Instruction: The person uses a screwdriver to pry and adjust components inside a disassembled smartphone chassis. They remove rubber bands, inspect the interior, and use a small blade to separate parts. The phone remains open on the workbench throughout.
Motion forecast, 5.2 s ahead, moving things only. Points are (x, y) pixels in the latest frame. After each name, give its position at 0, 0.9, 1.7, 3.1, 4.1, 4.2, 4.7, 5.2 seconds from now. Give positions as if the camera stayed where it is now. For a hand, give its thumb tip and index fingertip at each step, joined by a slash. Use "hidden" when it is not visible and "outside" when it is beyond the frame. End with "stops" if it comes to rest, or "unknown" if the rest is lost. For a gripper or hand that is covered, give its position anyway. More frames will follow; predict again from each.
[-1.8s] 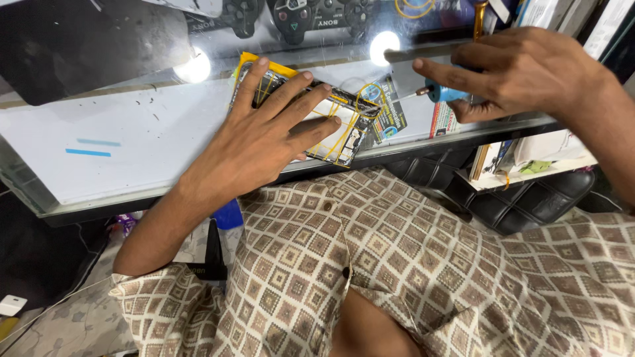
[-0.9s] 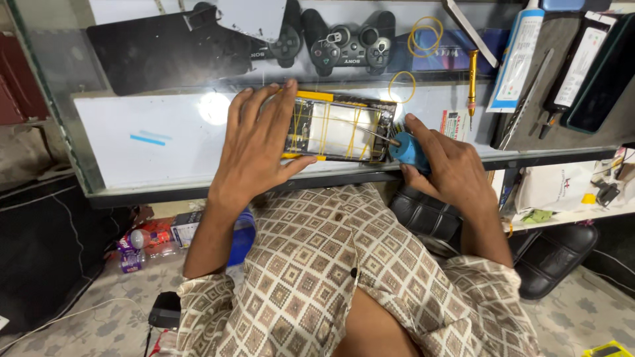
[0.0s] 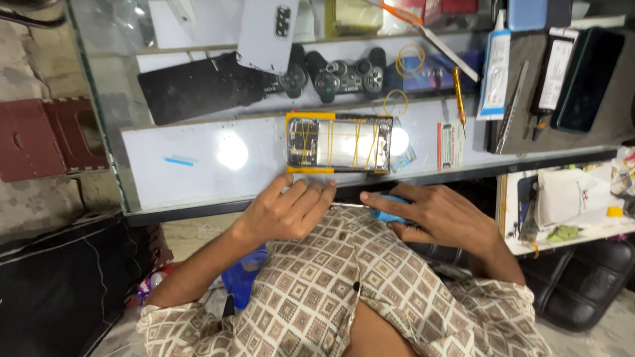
blue rotary tool with metal shaft: (389, 209) (402, 216) (393, 194) (393, 162) (382, 157) (382, 158) (404, 169) (389, 213)
left hand: (320, 191)/(325, 183) (317, 210)/(296, 213) (313, 171)/(293, 99) (321, 173)/(298, 110) (322, 175)/(297, 112) (321, 176)/(297, 111) (321, 184)/(285, 104) (299, 187)/(292, 197)
right hand: (392, 232)/(364, 194) (404, 237)/(380, 207) (385, 191)/(382, 164) (387, 174)/(400, 162) (376, 169)/(383, 145) (376, 168)/(382, 145) (397, 165)/(385, 152) (393, 231)/(368, 194)

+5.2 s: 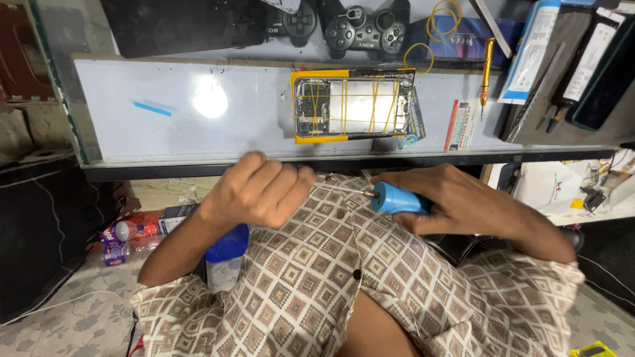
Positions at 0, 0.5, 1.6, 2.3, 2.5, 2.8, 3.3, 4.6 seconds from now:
blue rotary tool with metal shaft: (399, 200) (456, 187) (370, 152) (368, 162) (365, 174) (373, 173) (394, 198) (386, 135)
left hand: (304, 161)/(295, 171) (135, 142)/(127, 141) (314, 146)/(290, 68) (315, 147)/(293, 69) (317, 146)/(292, 69) (317, 148)/(295, 69) (314, 162)/(324, 152) (320, 147)/(300, 67)
right hand: (400, 221)/(378, 177) (443, 195)/(450, 152) (372, 164)/(352, 112) (372, 182)/(352, 129) (366, 191)/(343, 139) (372, 185)/(352, 137) (402, 214)/(366, 171) (390, 151)/(357, 111)

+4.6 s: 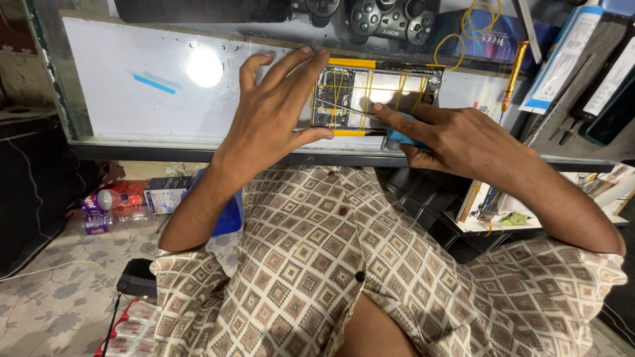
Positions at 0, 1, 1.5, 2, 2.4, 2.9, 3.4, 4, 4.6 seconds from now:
blue rotary tool with metal shaft: (403, 135) (406, 137) (413, 136) (411, 138) (424, 139) (425, 215) (475, 174) (462, 174) (470, 168)
open phone chassis rubber-banded to yellow-black base: (375, 98) (373, 99) (375, 99) (374, 100) (375, 99) (374, 90) (374, 90) (379, 86) (370, 88)
left hand: (332, 142)/(319, 55) (331, 144)/(319, 58) (330, 144)/(319, 60) (329, 144)/(318, 61) (333, 162)/(323, 62) (329, 183)/(328, 183) (290, 116)/(265, 76) (341, 134)/(343, 56) (338, 130)/(333, 57)
right hand: (405, 152)/(375, 107) (410, 167)/(372, 113) (408, 166)/(378, 111) (409, 170)/(376, 117) (417, 155)/(399, 110) (427, 247)/(400, 199) (469, 194)/(476, 150) (457, 182)/(463, 148) (463, 181)/(468, 138)

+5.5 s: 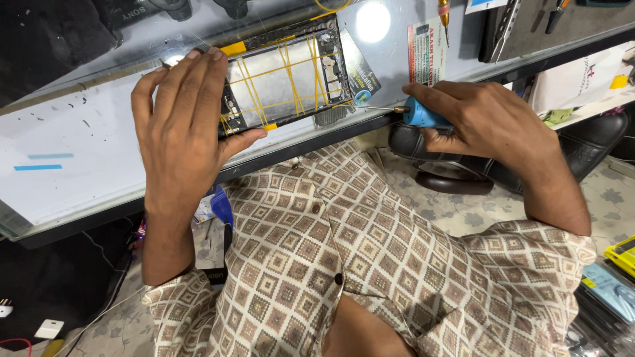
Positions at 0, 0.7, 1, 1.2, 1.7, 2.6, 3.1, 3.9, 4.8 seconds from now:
blue rotary tool with metal shaft: (426, 115) (420, 114) (432, 109) (441, 124) (412, 182) (425, 97) (421, 87) (429, 83) (419, 91)
open phone chassis rubber-banded to yellow-black base: (266, 84) (264, 83) (266, 81) (267, 82) (278, 84) (278, 84) (277, 80) stops
left hand: (267, 137)/(215, 66) (261, 139)/(215, 64) (264, 138)/(215, 62) (264, 138)/(215, 56) (314, 157)/(331, 140) (246, 127)/(163, 68) (286, 131)/(237, 57) (287, 129)/(237, 52) (289, 128)/(233, 53)
right hand: (417, 133)/(411, 84) (408, 135)/(405, 81) (418, 123)/(428, 73) (432, 133)/(440, 84) (405, 211)/(384, 172) (416, 108)/(427, 69) (412, 103)/(420, 53) (417, 98)/(428, 49) (409, 113)/(414, 55)

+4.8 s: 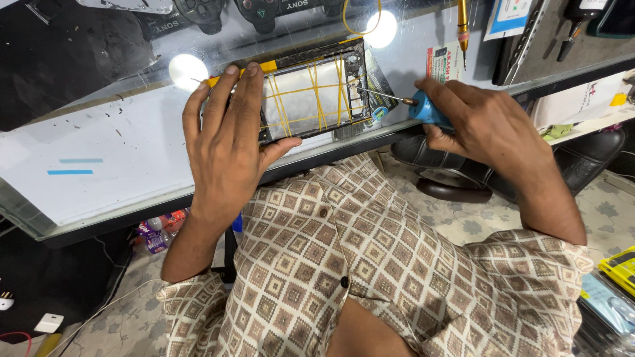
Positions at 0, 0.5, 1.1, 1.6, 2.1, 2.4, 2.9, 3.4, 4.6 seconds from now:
blue rotary tool with metal shaft: (429, 110) (461, 106) (450, 132) (444, 132) (436, 140) (410, 145) (406, 140) (407, 129) (417, 122)
open phone chassis rubber-banded to yellow-black base: (293, 97) (296, 127) (296, 127) (296, 127) (296, 127) (299, 98) (292, 102) (285, 105) (287, 105)
left hand: (301, 143)/(252, 73) (324, 148)/(311, 81) (330, 77)/(315, 80) (330, 59)/(323, 60) unknown
right hand: (418, 131)/(425, 75) (452, 119)/(457, 76) (446, 140)/(439, 97) (440, 139)/(432, 99) (429, 148)/(424, 107) (406, 158)/(395, 107) (401, 151)/(388, 87) (402, 145)/(380, 83) (406, 146)/(388, 81)

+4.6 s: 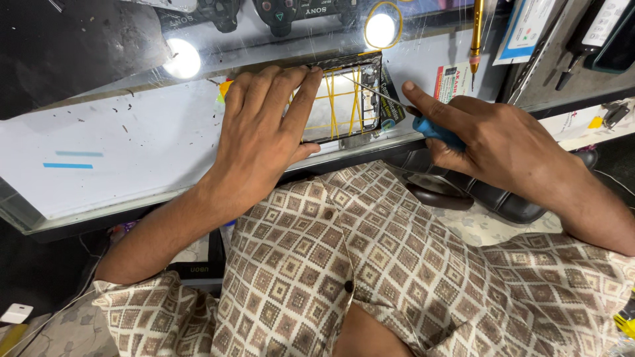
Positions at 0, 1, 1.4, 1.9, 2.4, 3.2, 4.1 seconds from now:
blue rotary tool with metal shaft: (436, 131) (422, 125) (442, 133) (437, 134) (442, 127) (444, 135) (418, 145)
open phone chassis rubber-banded to yellow-black base: (312, 104) (310, 100) (314, 99) (316, 98) (315, 98) (323, 114) (323, 114)
left hand: (315, 153)/(314, 72) (317, 153)/(311, 65) (318, 146)/(313, 60) (319, 144)/(313, 58) (319, 145)/(311, 59) (359, 73)/(361, 45) (335, 61)/(340, 53)
right hand: (422, 153)/(410, 88) (414, 144)/(395, 85) (436, 143)/(426, 86) (430, 149)/(423, 84) (433, 142)/(422, 81) (438, 142)/(459, 78) (412, 148)/(423, 85)

